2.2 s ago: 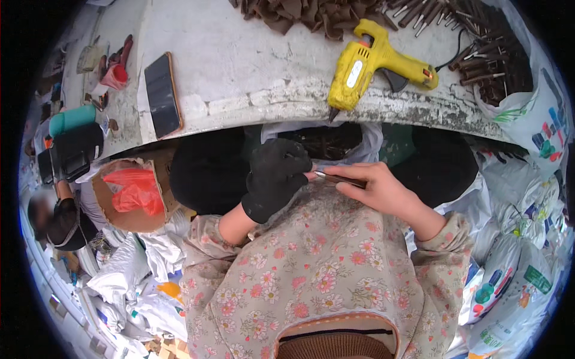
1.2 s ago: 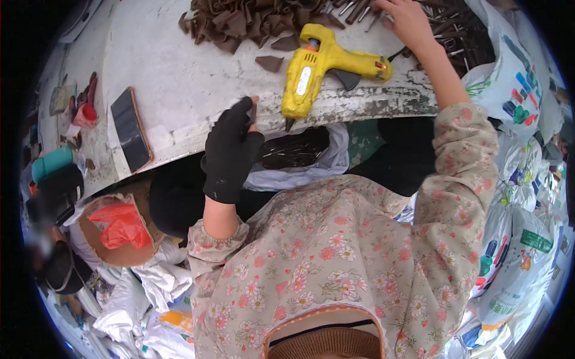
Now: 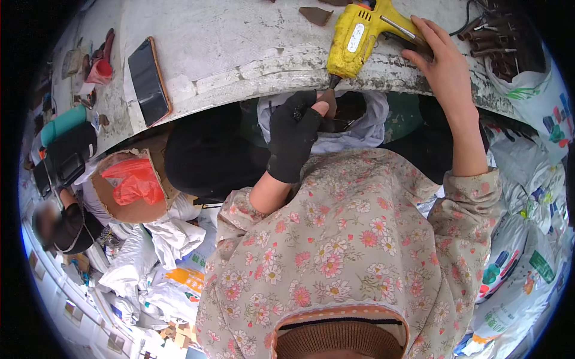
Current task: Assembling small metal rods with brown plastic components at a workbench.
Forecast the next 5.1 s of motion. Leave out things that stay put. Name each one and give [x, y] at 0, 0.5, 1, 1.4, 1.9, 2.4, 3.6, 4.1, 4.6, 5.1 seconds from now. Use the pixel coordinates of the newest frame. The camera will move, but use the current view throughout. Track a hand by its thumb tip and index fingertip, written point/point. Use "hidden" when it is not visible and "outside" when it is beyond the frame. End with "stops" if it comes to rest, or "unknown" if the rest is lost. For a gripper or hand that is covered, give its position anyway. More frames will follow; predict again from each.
brown rod with metal tip: [409, 35] [365, 136] [354, 147] [348, 149] hidden hidden hidden hidden hidden hidden
brown rod with metal tip: hidden hidden hidden hidden hidden [464, 34] [406, 36] [364, 138] [358, 161] [341, 146]
flat brown plastic piece: [328, 103] [308, 111] [310, 131] [304, 140] hidden hidden hidden hidden hidden hidden
flat brown plastic piece: [315, 15] [315, 15] [315, 15] [315, 15] [318, 13] [279, 40] [330, 103] [309, 116] [311, 143] hidden
left hand: [322, 103]/[324, 100] [293, 81]/[304, 102] [304, 109]/[300, 101] [317, 141]/[314, 138] [319, 23]/[315, 1] [284, 50]/[275, 39] [322, 103]/[322, 97] [316, 111]/[312, 97] [308, 111]/[322, 113] [307, 158]/[304, 152]
right hand: [408, 51]/[413, 18] [382, 150]/[364, 122] [374, 166]/[347, 139] [352, 157]/[335, 138] [327, 126]/[322, 112] [468, 25]/[477, 29] [404, 50]/[409, 16] [378, 155]/[361, 125] [372, 172]/[345, 150] [345, 153]/[337, 139]

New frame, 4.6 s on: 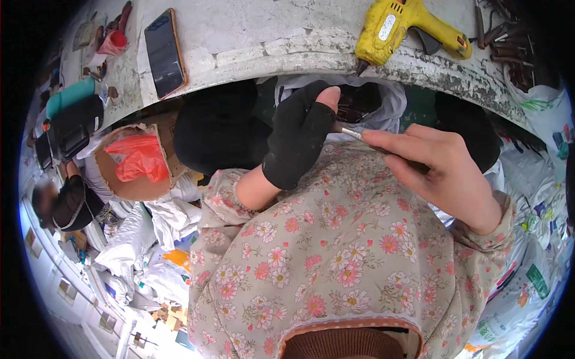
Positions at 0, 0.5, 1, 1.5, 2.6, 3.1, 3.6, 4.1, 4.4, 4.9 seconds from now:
white sack of assembled rods: [350, 106] [350, 106] [350, 106] [335, 111] [348, 106] [338, 107] [356, 103] stops
brown rod with metal tip: [382, 148] [358, 136] hidden hidden hidden hidden hidden hidden hidden hidden
brown rod with metal tip: hidden hidden hidden hidden hidden hidden hidden [493, 51] [493, 50] [457, 45]
flat brown plastic piece: hidden hidden hidden hidden hidden hidden hidden [296, 49] [329, 88] [349, 91]
left hand: [335, 92]/[348, 97] [324, 143]/[322, 136] [300, 119]/[297, 108] [294, 110]/[274, 87] [290, 87]/[278, 78] [289, 97]/[267, 79] outside [287, 38]/[286, 26] [329, 93]/[331, 86] [345, 91]/[350, 93]
right hand: [394, 160]/[371, 135] [361, 143]/[354, 128] [344, 94]/[344, 87] [309, 109]/[314, 91] [395, 99]/[409, 88] [382, 100]/[393, 98] [498, 73]/[497, 63] [496, 57]/[499, 44] [488, 61]/[492, 62] [446, 47]/[454, 24]

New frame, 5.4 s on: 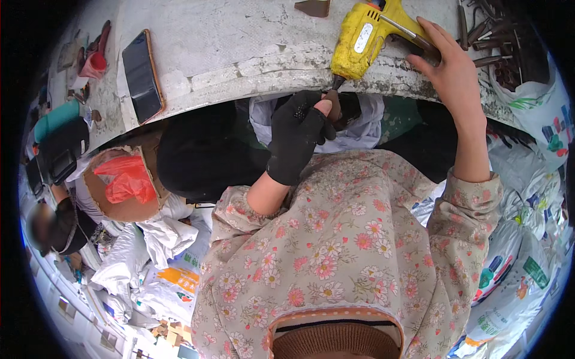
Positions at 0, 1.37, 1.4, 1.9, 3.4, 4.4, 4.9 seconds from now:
brown rod with metal tip: [413, 38] [347, 150] [346, 147] hidden hidden hidden hidden
brown rod with metal tip: [463, 27] [463, 27] [463, 27] [463, 27] [400, 42] [351, 156] hidden
flat brown plastic piece: [332, 105] [313, 139] [313, 139] hidden hidden hidden hidden
flat brown plastic piece: [314, 7] [314, 7] [314, 7] [319, 17] [324, 108] [307, 137] hidden
left hand: [325, 103]/[330, 104] [315, 141]/[310, 131] [316, 138]/[311, 129] [316, 20]/outside [310, 97]/[317, 97] [311, 128]/[307, 128] [310, 22]/[307, 3]
right hand: [413, 56]/[419, 18] [348, 160]/[334, 138] [344, 152]/[332, 133] [358, 138]/[351, 132] [399, 71]/[408, 36] [356, 167]/[336, 144] [318, 120]/[313, 108]

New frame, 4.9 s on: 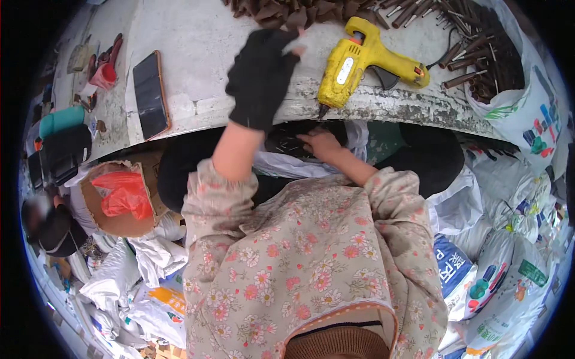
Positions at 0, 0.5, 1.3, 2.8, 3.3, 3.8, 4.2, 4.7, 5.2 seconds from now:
brown rod with metal tip: hidden hidden [465, 46] [341, 172] [323, 166] hidden hidden hidden hidden
brown rod with metal tip: [461, 80] [461, 80] [461, 80] [461, 80] [461, 80] [461, 80] [446, 76] [413, 70] [383, 64]
flat brown plastic piece: hidden [276, 39] [313, 133] [299, 155] hidden hidden hidden hidden hidden
flat brown plastic piece: hidden hidden hidden hidden hidden hidden [268, 121] [311, 135] [315, 131]
left hand: [296, 58]/[293, 41] [276, 55]/[281, 39] [307, 135]/[308, 129] [286, 130]/[294, 137] [293, 162]/[292, 154] [236, 46]/[232, 33] [267, 115]/[268, 113] [307, 138]/[309, 129] [309, 132]/[313, 130]
right hand: [305, 148]/[300, 137] [457, 57]/[456, 49] [472, 56]/[470, 41] [357, 184]/[337, 165] [323, 172]/[313, 157] [327, 148]/[322, 143] [444, 67]/[452, 68] [398, 74]/[407, 48] [382, 80]/[388, 45]

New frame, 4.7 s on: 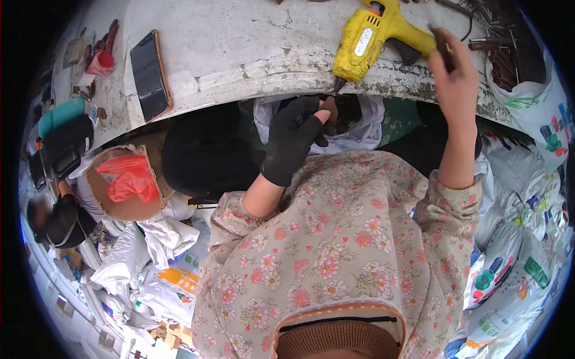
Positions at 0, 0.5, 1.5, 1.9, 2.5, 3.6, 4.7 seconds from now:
brown rod with metal tip: [444, 49] [411, 40] [357, 159] [348, 147] hidden hidden hidden
brown rod with metal tip: hidden hidden hidden hidden hidden [415, 34] [369, 147]
flat brown plastic piece: [329, 109] [333, 106] [313, 144] hidden hidden hidden hidden
flat brown plastic piece: hidden hidden hidden hidden outside [334, 105] [313, 127]
left hand: [324, 113]/[327, 103] [327, 107]/[331, 105] [300, 104]/[311, 126] [313, 135]/[310, 132] [310, 7]/outside [328, 104]/[331, 101] [318, 107]/[311, 105]
right hand: [426, 51]/[436, 26] [408, 57]/[415, 21] [383, 179]/[359, 154] [351, 153]/[339, 134] [344, 144]/[333, 138] [405, 59]/[423, 27] [383, 162]/[364, 135]

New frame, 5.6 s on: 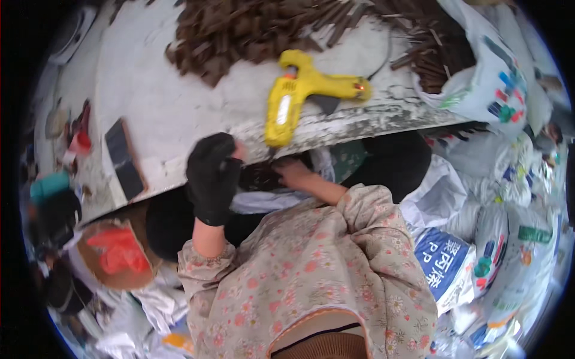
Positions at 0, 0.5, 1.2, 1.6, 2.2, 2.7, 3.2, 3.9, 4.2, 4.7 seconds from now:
brown rod with metal tip: hidden hidden hidden hidden hidden hidden [467, 67] [400, 103] [387, 96] [347, 93]
flat brown plastic piece: hidden hidden hidden hidden hidden hidden hidden [230, 92] [240, 151] [246, 167]
left hand: [236, 152]/[233, 145] [217, 116]/[218, 110] [221, 131]/[216, 123] [218, 136]/[212, 133] [221, 127]/[216, 122] [245, 47]/[238, 38] [238, 35]/[232, 20] [236, 108]/[227, 102] [237, 158]/[229, 149] [244, 177]/[244, 167]
right hand: [281, 182]/[276, 173] [471, 36]/[476, 39] [445, 28]/[452, 29] [462, 22]/[471, 25] [439, 13]/[446, 10] [410, 42]/[409, 27] [455, 67]/[491, 58] [390, 102]/[395, 85] [377, 97]/[382, 79] [341, 100]/[341, 80]

